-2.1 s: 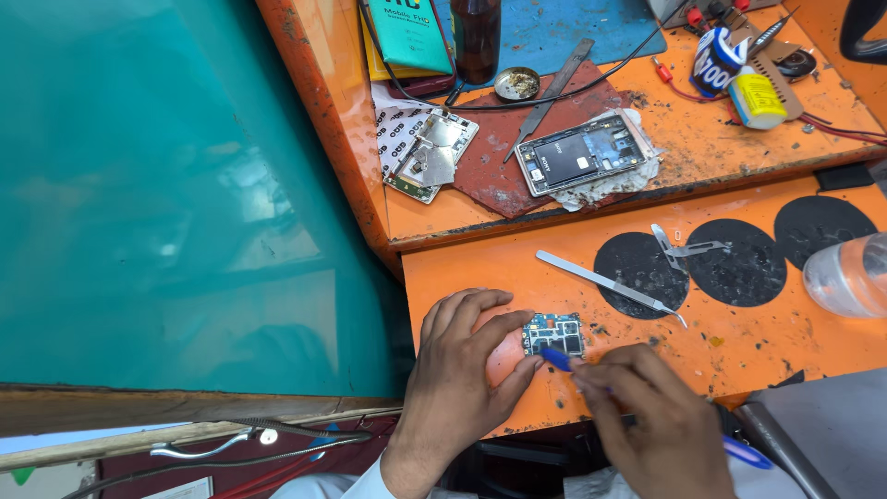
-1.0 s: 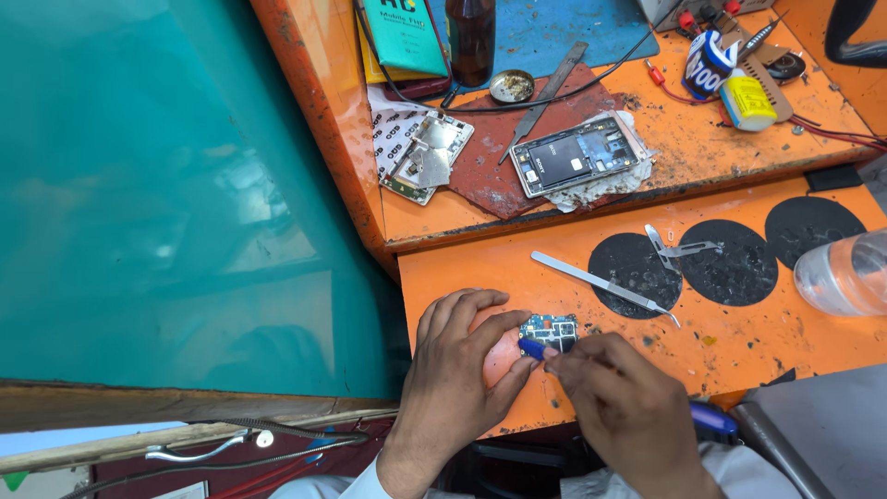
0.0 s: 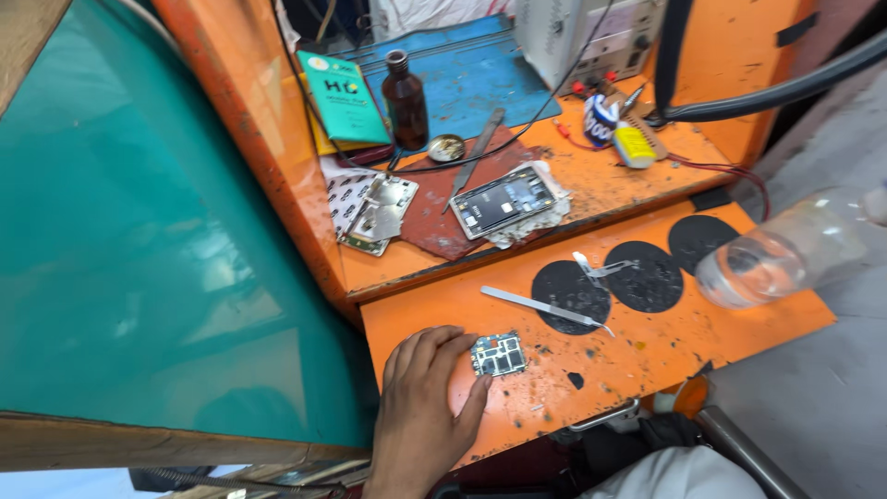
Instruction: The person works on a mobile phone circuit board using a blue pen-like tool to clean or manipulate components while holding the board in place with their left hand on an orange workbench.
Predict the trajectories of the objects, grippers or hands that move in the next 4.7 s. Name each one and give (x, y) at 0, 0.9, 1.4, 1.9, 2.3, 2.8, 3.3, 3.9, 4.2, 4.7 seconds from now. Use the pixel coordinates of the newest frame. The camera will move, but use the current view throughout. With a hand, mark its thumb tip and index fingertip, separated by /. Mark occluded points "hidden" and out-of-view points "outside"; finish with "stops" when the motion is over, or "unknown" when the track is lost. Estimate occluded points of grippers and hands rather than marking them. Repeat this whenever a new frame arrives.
blue toothbrush: hidden hidden hidden (562, 383) (560, 349) (563, 344) (577, 342) (581, 349) (588, 381) (591, 393)
right hand: (829, 205)/(833, 189) (745, 225)/(739, 207) (704, 260)/(692, 238) (504, 372)/(501, 354) (508, 362)/(507, 351) (515, 372)/(511, 355) (525, 362)/(520, 349) (525, 357)/(520, 341) (523, 367)/(521, 349) (519, 367)/(523, 353)

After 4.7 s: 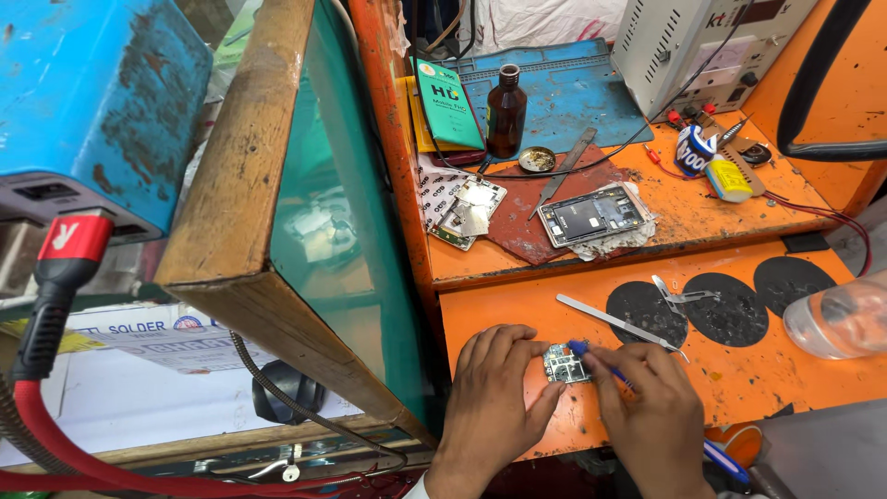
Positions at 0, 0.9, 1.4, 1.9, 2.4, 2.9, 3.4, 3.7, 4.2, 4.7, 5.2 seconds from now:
blue toothbrush: (654, 408) (649, 432) (647, 427) (681, 407) (685, 409) (647, 417) (671, 411) (657, 404) (652, 408) (646, 405) (681, 405)
right hand: (582, 372)/(587, 360) (586, 388)/(591, 378) (602, 385)/(609, 376) (622, 372)/(625, 363) (607, 381)/(608, 369) (590, 389)/(592, 375) (598, 380)/(600, 362) (592, 383)/(592, 367) (588, 388)/(584, 372) (580, 384)/(578, 368) (602, 382)/(601, 368)

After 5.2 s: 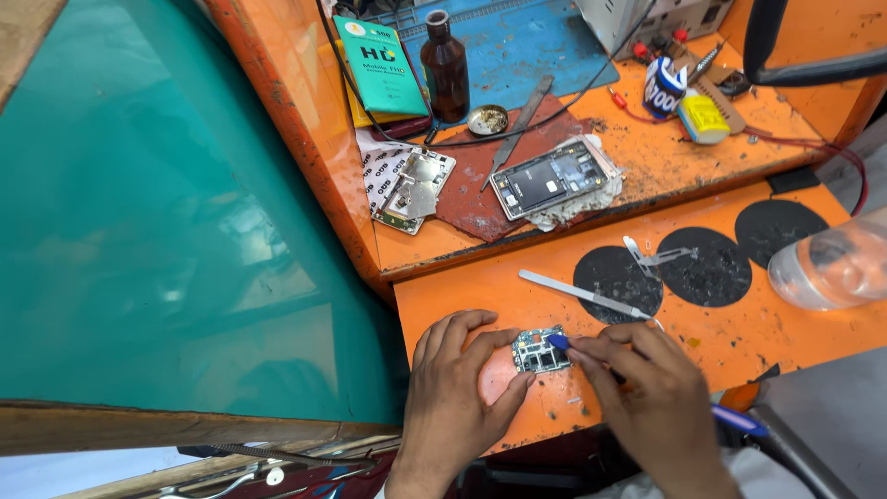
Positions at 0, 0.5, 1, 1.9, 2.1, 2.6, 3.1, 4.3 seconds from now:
blue toothbrush: (656, 385) (650, 402) (638, 398) (620, 399) (633, 385) (617, 337) (626, 328) (635, 344)
right hand: (572, 366)/(570, 351) (575, 378)/(569, 363) (569, 370)/(569, 353) (553, 383)/(545, 368) (561, 371)/(556, 349) (561, 363)/(546, 339) (567, 360)/(546, 337) (562, 357)/(551, 333)

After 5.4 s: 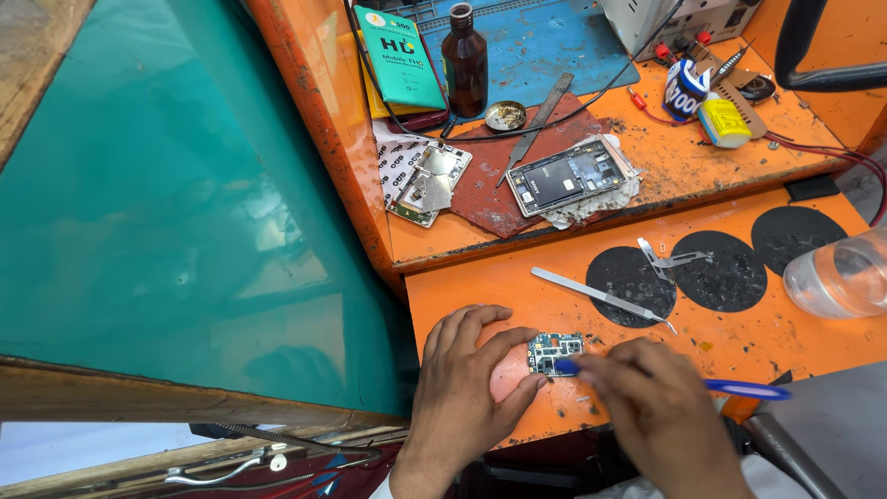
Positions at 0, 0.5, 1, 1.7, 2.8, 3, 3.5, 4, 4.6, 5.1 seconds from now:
right hand: (582, 386)/(573, 358) (588, 386)/(575, 361) (594, 383)/(580, 360) (591, 387)/(575, 358) (589, 389)/(576, 362) (591, 390)/(576, 359) (601, 380)/(589, 354) (593, 388)/(580, 363) stops

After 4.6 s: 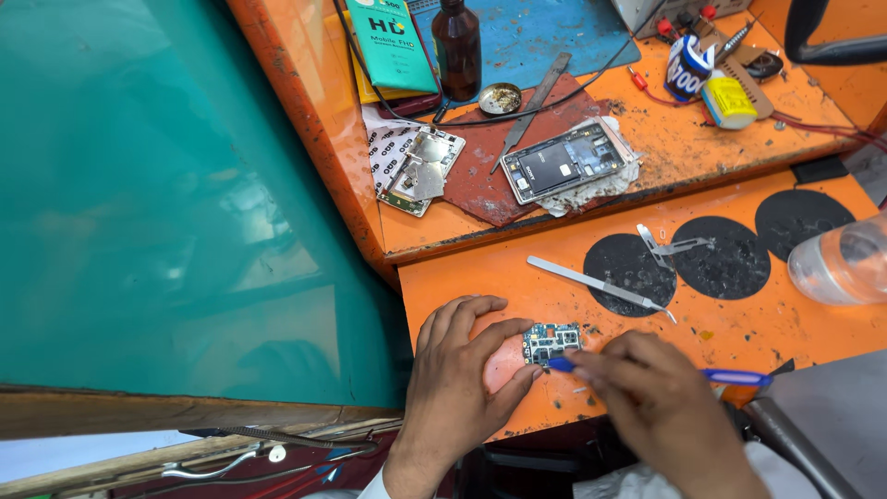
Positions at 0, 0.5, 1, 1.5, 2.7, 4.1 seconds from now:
blue toothbrush: (660, 371) (665, 378) (672, 371) (661, 372) (661, 367) (664, 348)
right hand: (589, 379)/(576, 356) (592, 380)/(581, 357) (592, 381)/(582, 358) (596, 373)/(581, 346) (586, 368)/(576, 339) (589, 360)/(574, 337)

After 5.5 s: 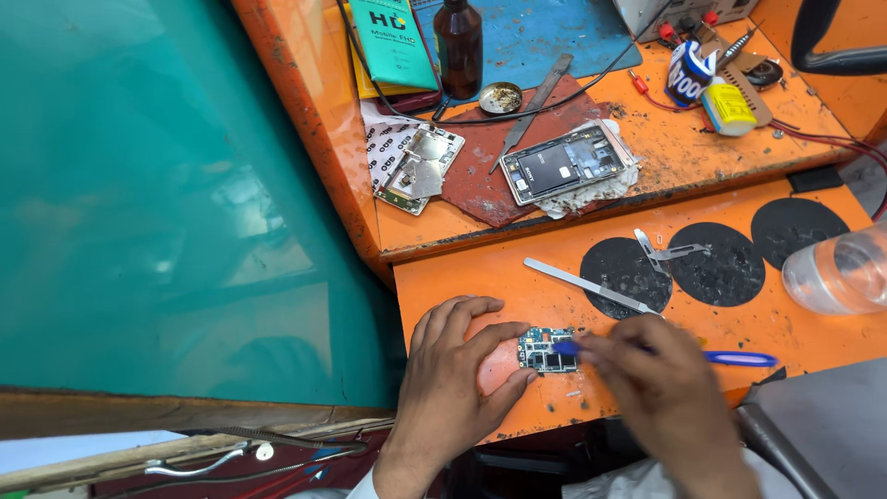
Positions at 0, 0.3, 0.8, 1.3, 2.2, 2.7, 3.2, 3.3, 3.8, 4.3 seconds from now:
blue toothbrush: (664, 353) (649, 343) (621, 354) (627, 342) (655, 361) (640, 372) (653, 366) (652, 371) (656, 366) (671, 364)
right hand: (586, 363)/(574, 342) (575, 358)/(563, 338) (560, 372)/(544, 351) (565, 351)/(555, 329) (577, 368)/(567, 346) (578, 377)/(567, 353) (591, 371)/(578, 348) (587, 382)/(574, 360) (593, 373)/(584, 351) (596, 377)/(584, 355)

